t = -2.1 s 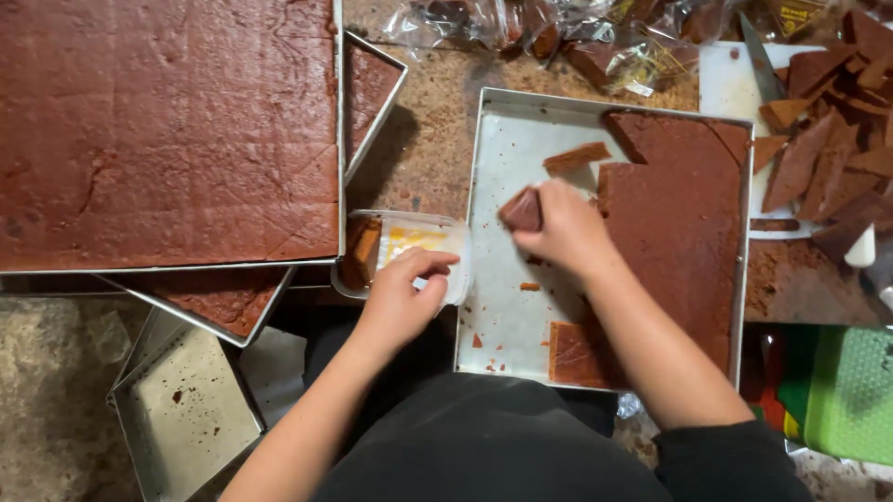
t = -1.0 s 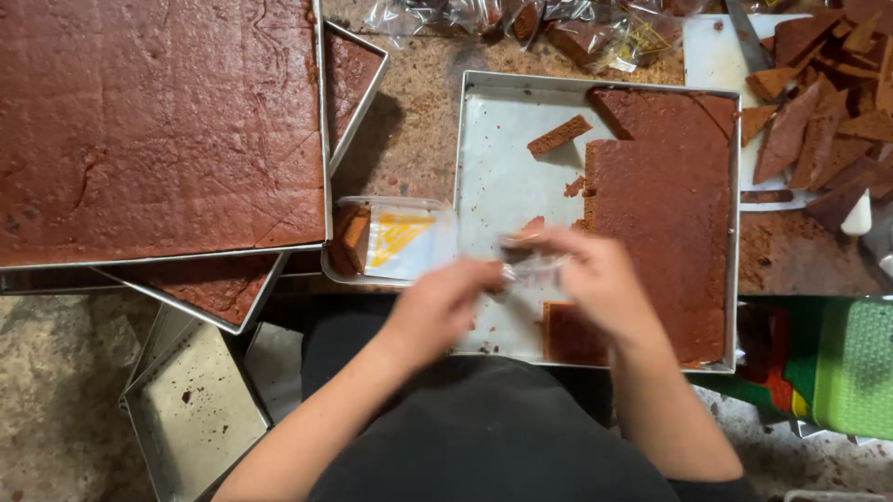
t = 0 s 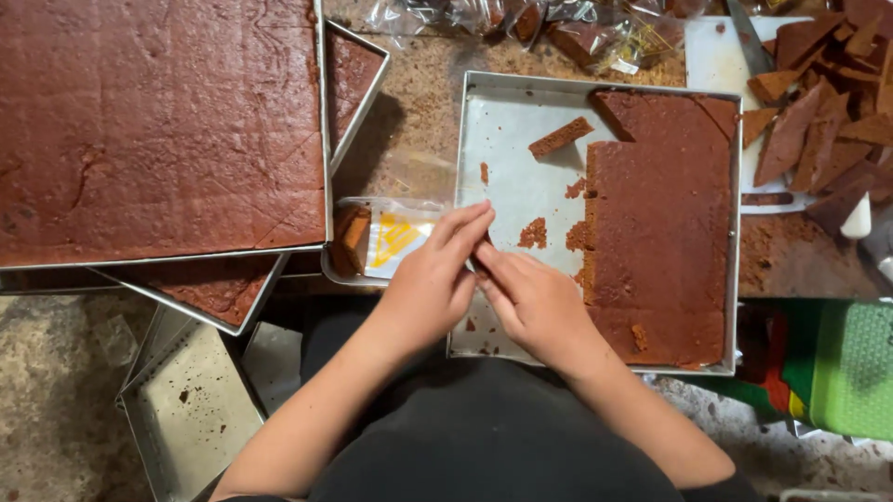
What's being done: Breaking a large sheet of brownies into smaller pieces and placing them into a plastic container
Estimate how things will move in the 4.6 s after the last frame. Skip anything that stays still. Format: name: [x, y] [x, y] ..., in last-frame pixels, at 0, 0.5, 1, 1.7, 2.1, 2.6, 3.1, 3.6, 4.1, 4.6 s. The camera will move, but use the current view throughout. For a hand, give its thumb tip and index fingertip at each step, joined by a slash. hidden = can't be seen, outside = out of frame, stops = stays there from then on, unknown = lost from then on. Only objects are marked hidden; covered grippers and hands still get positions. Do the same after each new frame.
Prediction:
triangular brownie piece: [479, 261] [489, 240] hidden hidden hidden hidden hidden hidden hidden hidden
narrow brownie wedge: [558, 138] [558, 138] [551, 145] [501, 228] [458, 254] [513, 259] [481, 230] hidden hidden hidden
left hand: [461, 272]/[493, 213] [505, 310]/[551, 272] [437, 262]/[446, 254] [434, 250]/[439, 235] [445, 272]/[471, 226] [428, 256]/[461, 216] [487, 274]/[515, 241] [457, 274]/[447, 260] [426, 263]/[447, 226] [434, 269]/[467, 244]
right hand: [484, 284]/[468, 248] [516, 262]/[483, 220] [564, 126]/[568, 125] [531, 246]/[521, 219] [490, 282]/[460, 262] [553, 274]/[532, 262] [497, 271]/[513, 242] [593, 123]/[626, 128] [582, 189]/[621, 143] [551, 198]/[567, 161]

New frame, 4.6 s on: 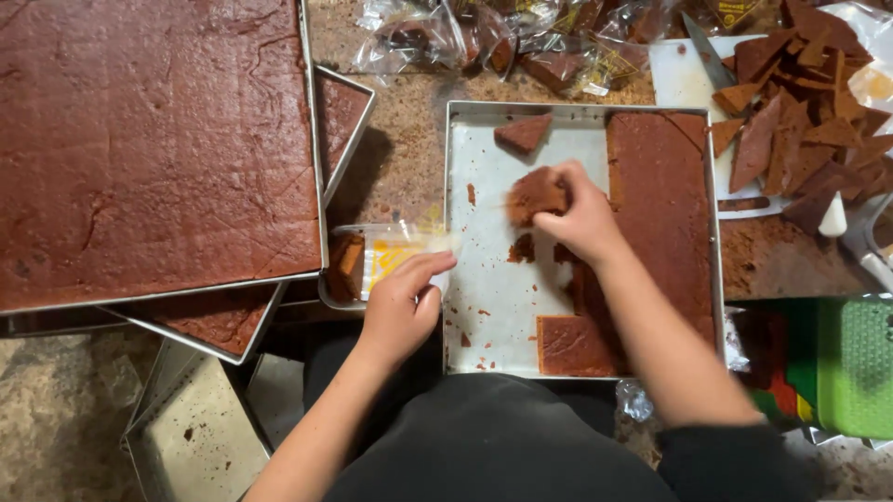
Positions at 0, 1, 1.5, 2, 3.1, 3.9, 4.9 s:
triangular brownie piece: [536, 197] [465, 248] hidden hidden hidden hidden hidden
triangular brownie piece: hidden hidden hidden hidden [596, 230] [476, 267] hidden
left hand: [427, 287]/[456, 262] [503, 306]/[522, 266] [443, 280]/[438, 270] [432, 285]/[453, 233] [428, 282]/[443, 262] [457, 293]/[472, 241] [432, 281]/[449, 236]
right hand: [536, 215]/[548, 179] [498, 296]/[508, 298] [480, 285]/[476, 220] [505, 306]/[463, 269] [591, 243]/[602, 218] [494, 298]/[473, 275] [487, 284]/[463, 251]

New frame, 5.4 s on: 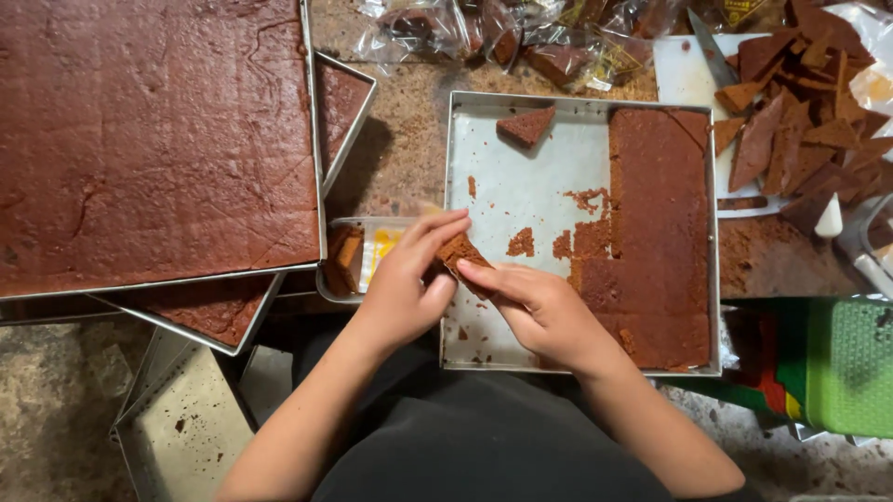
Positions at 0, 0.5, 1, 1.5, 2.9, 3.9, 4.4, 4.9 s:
triangular brownie piece: [525, 127] [525, 127] [525, 127] [525, 127] [525, 127] [525, 127] [539, 134] [538, 268]
triangular brownie piece: [460, 255] [548, 229] hidden hidden hidden hidden hidden hidden
triangular brownie piece: hidden hidden [574, 278] [489, 262] hidden hidden hidden hidden
triangular brownie piece: hidden hidden hidden [479, 299] [497, 311] [488, 246] hidden hidden
left hand: [444, 274]/[471, 220] [453, 258]/[444, 234] [415, 267]/[421, 262] [414, 284]/[436, 248] [430, 277]/[433, 262] [478, 317]/[503, 278] [420, 283]/[427, 271] [399, 277]/[405, 230]
right hand: [491, 289]/[460, 272] [559, 252]/[528, 236] [563, 297]/[586, 275] [508, 288]/[505, 271] [495, 322]/[492, 307] [496, 261]/[472, 257] [541, 164]/[544, 111] [525, 283]/[535, 251]

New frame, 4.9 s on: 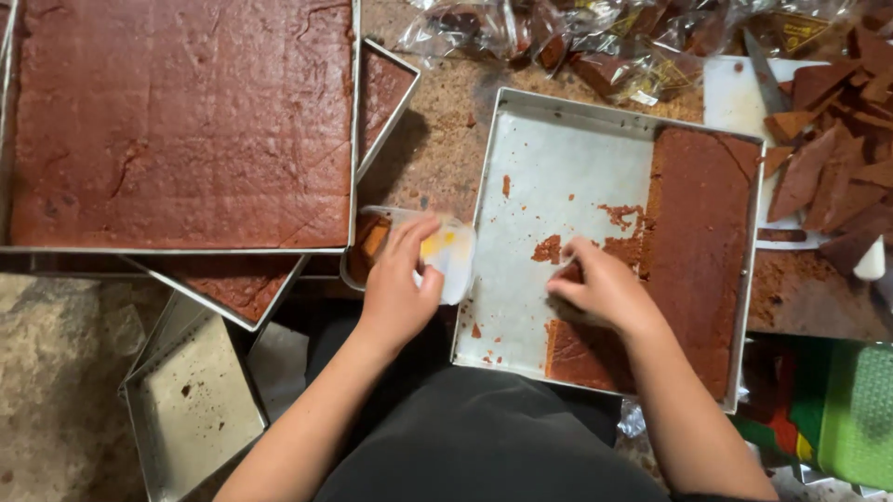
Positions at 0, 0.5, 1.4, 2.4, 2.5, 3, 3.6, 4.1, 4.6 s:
triangular brownie piece: [565, 276] [495, 262] hidden hidden hidden hidden hidden hidden hidden
triangular brownie piece: hidden hidden [536, 314] [531, 322] [532, 346] hidden hidden hidden hidden
triangular brownie piece: hidden hidden hidden hidden hidden hidden [674, 147] [539, 244] [531, 259]
left hand: [426, 270]/[438, 223] [522, 335]/[555, 296] [450, 274]/[453, 267] [461, 282]/[468, 279] [451, 292]/[456, 286] [499, 296]/[518, 241] [463, 277]/[464, 275] [440, 283]/[455, 262] [505, 323]/[540, 290]
right hand: [549, 290]/[562, 259] [522, 300]/[498, 244] [563, 302]/[562, 282] [540, 345]/[539, 283] [540, 367]/[524, 340] [516, 298]/[509, 273] [647, 161]/[697, 142] [540, 254]/[550, 227] [542, 274]/[516, 261]

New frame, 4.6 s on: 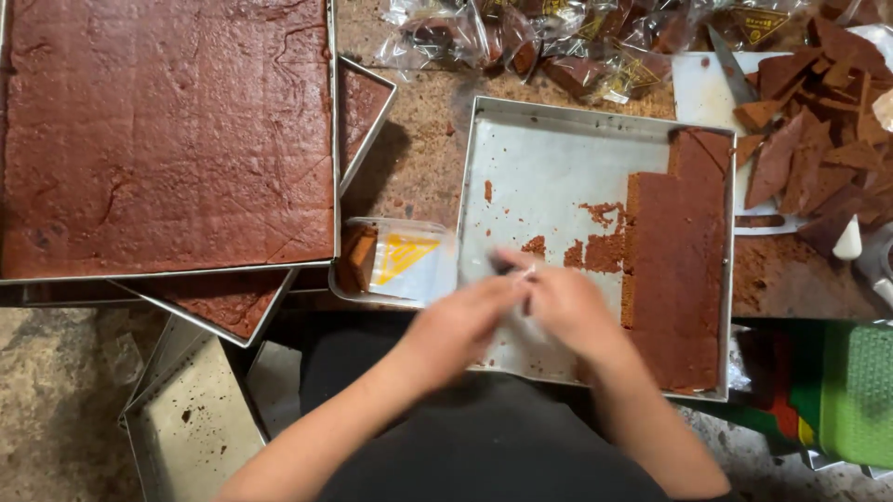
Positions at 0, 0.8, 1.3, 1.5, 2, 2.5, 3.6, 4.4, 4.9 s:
triangular brownie piece: [499, 269] [472, 266] [637, 147] hidden hidden hidden hidden hidden hidden
triangular brownie piece: hidden hidden hidden hidden [528, 259] [457, 256] hidden hidden hidden
triangular brownie piece: hidden hidden hidden hidden [507, 298] hidden [529, 267] [548, 286] hidden
left hand: [493, 325]/[524, 290] [440, 275]/[463, 232] [472, 272]/[459, 251] [450, 285]/[434, 284] [440, 287]/[456, 275] [480, 304]/[503, 254] [441, 304]/[437, 296] [443, 310]/[474, 269] [517, 297]/[543, 254]
right hand: [526, 275]/[500, 264] [494, 294]/[479, 263] [663, 167]/[688, 118] [623, 177]/[668, 143] [529, 276]/[549, 266] [496, 318]/[486, 302] [542, 293]/[537, 263] [565, 305]/[549, 276] [535, 312]/[518, 268]

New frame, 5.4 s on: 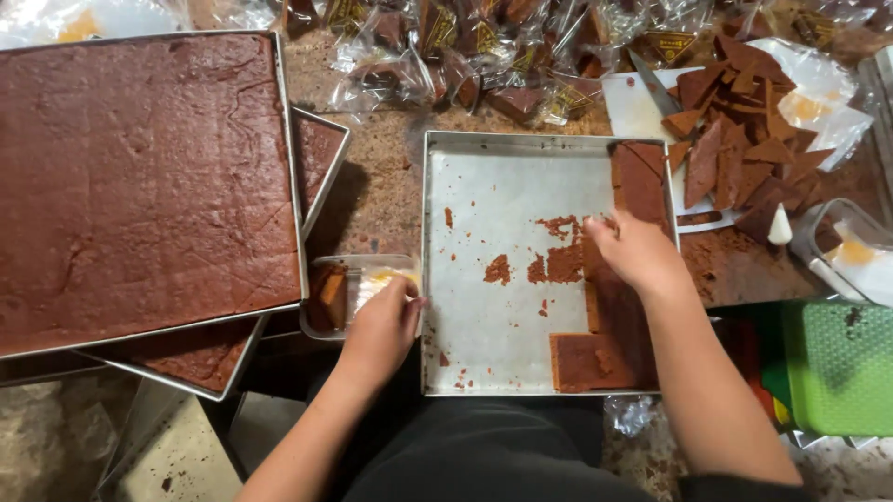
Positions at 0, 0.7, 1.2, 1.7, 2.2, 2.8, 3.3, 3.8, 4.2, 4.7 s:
triangular brownie piece: hidden [488, 296] [460, 276] hidden hidden hidden hidden hidden hidden hidden
triangular brownie piece: hidden hidden [516, 286] [498, 299] [581, 299] [529, 311] hidden hidden hidden hidden
triangular brownie piece: hidden hidden hidden hidden hidden hidden [595, 301] [549, 289] [544, 288] hidden
clear wrapper with yellow label: hidden hidden [383, 290] [442, 283] [459, 311] [534, 317] hidden hidden hidden hidden
clear wrapper with yellow label: hidden hidden hidden hidden hidden [453, 309] [455, 306] [483, 286] [470, 274] hidden
left hand: [421, 302]/[415, 294] [405, 314]/[417, 294] [491, 349]/[514, 314] [467, 318]/[466, 310] [487, 326]/[482, 318] [525, 367]/[552, 334] [474, 332]/[477, 320] [484, 305]/[484, 293] [469, 321]/[495, 278] [505, 343]/[501, 316]
right hand: [587, 223]/[607, 219] [496, 316]/[504, 299] [474, 306]/[464, 262] [511, 320]/[505, 265] [582, 308]/[589, 286] [534, 333]/[522, 332] [581, 322]/[596, 292] [563, 280]/[582, 266] [567, 316]/[567, 298] [594, 258]/[621, 208]

